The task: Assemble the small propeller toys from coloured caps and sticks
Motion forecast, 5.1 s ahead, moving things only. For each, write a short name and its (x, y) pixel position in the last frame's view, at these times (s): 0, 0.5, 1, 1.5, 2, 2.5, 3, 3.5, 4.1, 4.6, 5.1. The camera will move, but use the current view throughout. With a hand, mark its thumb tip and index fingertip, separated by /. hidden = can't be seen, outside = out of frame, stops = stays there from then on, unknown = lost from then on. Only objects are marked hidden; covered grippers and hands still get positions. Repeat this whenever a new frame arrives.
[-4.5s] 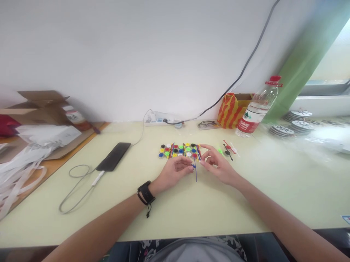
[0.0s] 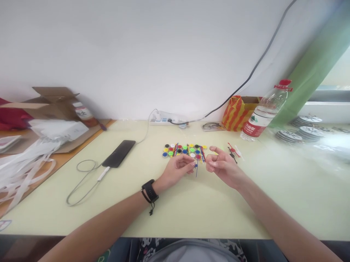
blue propeller toy (cap with stick): (196, 166) (196, 167) (197, 166) (198, 165) (220, 153) (222, 146) (224, 148) (225, 150) stops
left hand: (197, 165)/(195, 163) (197, 166)/(195, 163) (197, 165)/(195, 163) (197, 165)/(194, 163) (197, 167)/(196, 165) (198, 169)/(197, 167) (199, 170)/(197, 169) (197, 169)/(196, 169) (193, 171)/(191, 179) (190, 174)/(189, 179) (189, 166)/(191, 169)
right hand: (211, 165)/(212, 152) (210, 166)/(212, 154) (208, 167)/(212, 166) (198, 166)/(199, 170) (220, 151)/(222, 154) (224, 152)/(225, 147) (222, 157)/(219, 148) (208, 160)/(209, 155) (197, 170)/(196, 164) (197, 173)/(195, 164) (207, 158)/(198, 157)

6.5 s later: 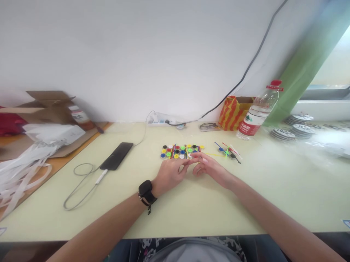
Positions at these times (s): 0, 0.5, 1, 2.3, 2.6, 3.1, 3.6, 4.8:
left hand: (188, 165)/(191, 167) (188, 165)/(191, 165) (188, 165)/(191, 166) (185, 168)/(189, 169) (185, 170)/(186, 172) (191, 175)/(187, 177) (186, 170)/(187, 172) (186, 169)/(189, 169)
right hand: (201, 159)/(191, 156) (203, 157)/(192, 155) (203, 157)/(192, 156) (202, 162)/(191, 157) (196, 172)/(190, 158) (192, 181)/(188, 163) (197, 168)/(191, 158) (213, 152)/(192, 155)

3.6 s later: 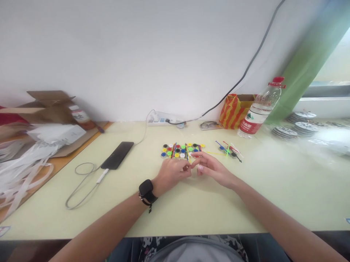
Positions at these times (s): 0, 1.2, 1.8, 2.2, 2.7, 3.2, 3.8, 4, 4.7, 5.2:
left hand: (186, 169)/(188, 171) (186, 167)/(189, 168) (188, 162)/(187, 163) (188, 166)/(188, 165) (189, 166)/(188, 170) (189, 171)/(191, 174) (189, 165)/(189, 170) (188, 165)/(190, 166) (189, 171)/(189, 173) (188, 175)/(188, 175)
right hand: (198, 167)/(191, 156) (214, 151)/(192, 154) (217, 146)/(190, 153) (212, 150)/(190, 154) (200, 166)/(190, 157) (193, 175)/(189, 162) (198, 162)/(188, 159) (196, 164)/(189, 158) (220, 154)/(217, 154) (218, 155)/(216, 158)

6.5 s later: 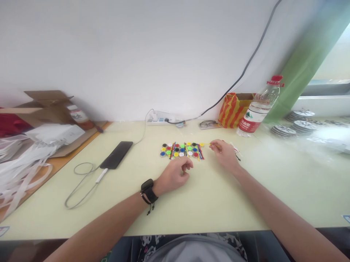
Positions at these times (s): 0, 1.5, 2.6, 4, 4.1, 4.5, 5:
yellow stick: (211, 148) (203, 164) (198, 162) (195, 161) stops
yellow cap: (202, 145) (206, 169) (196, 169) stops
left hand: (183, 174)/(191, 170) (183, 172)/(188, 169) (180, 167)/(186, 164) (186, 165)/(186, 164) (185, 165)/(185, 163) (182, 167)/(185, 163) (189, 169)/(192, 163)
right hand: (213, 147)/(210, 147) (207, 161)/(203, 165) (201, 160)/(200, 162) stops

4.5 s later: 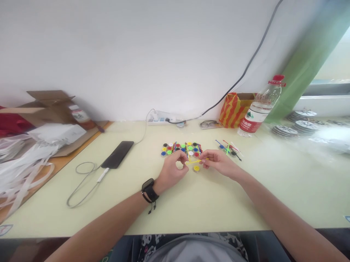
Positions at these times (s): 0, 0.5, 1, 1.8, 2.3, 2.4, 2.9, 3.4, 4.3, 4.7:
yellow stick: (194, 162) (195, 162) (197, 164) (198, 168) (197, 168) (197, 164) (193, 167) (192, 169) (194, 159) (194, 159)
yellow cap: (196, 169) (196, 169) (196, 169) (198, 170) (196, 170) (196, 170) (196, 169) (195, 171) (192, 160) (193, 161)
left hand: (183, 166)/(186, 163) (190, 168)/(193, 162) (192, 166)/(196, 168) (192, 178)/(198, 173) (187, 162)/(194, 158) (186, 160)/(192, 157) (186, 157)/(190, 156) (189, 158)/(193, 158) (192, 160)/(192, 158) (192, 161)/(191, 158)
right hand: (201, 162)/(200, 161) (201, 162)/(199, 162) (202, 168)/(201, 169) (203, 170)/(200, 172) (202, 162)/(199, 156) (201, 161)/(210, 176) (198, 171)/(196, 170) (198, 172)/(194, 174) (201, 166)/(209, 141) (204, 161)/(210, 172)

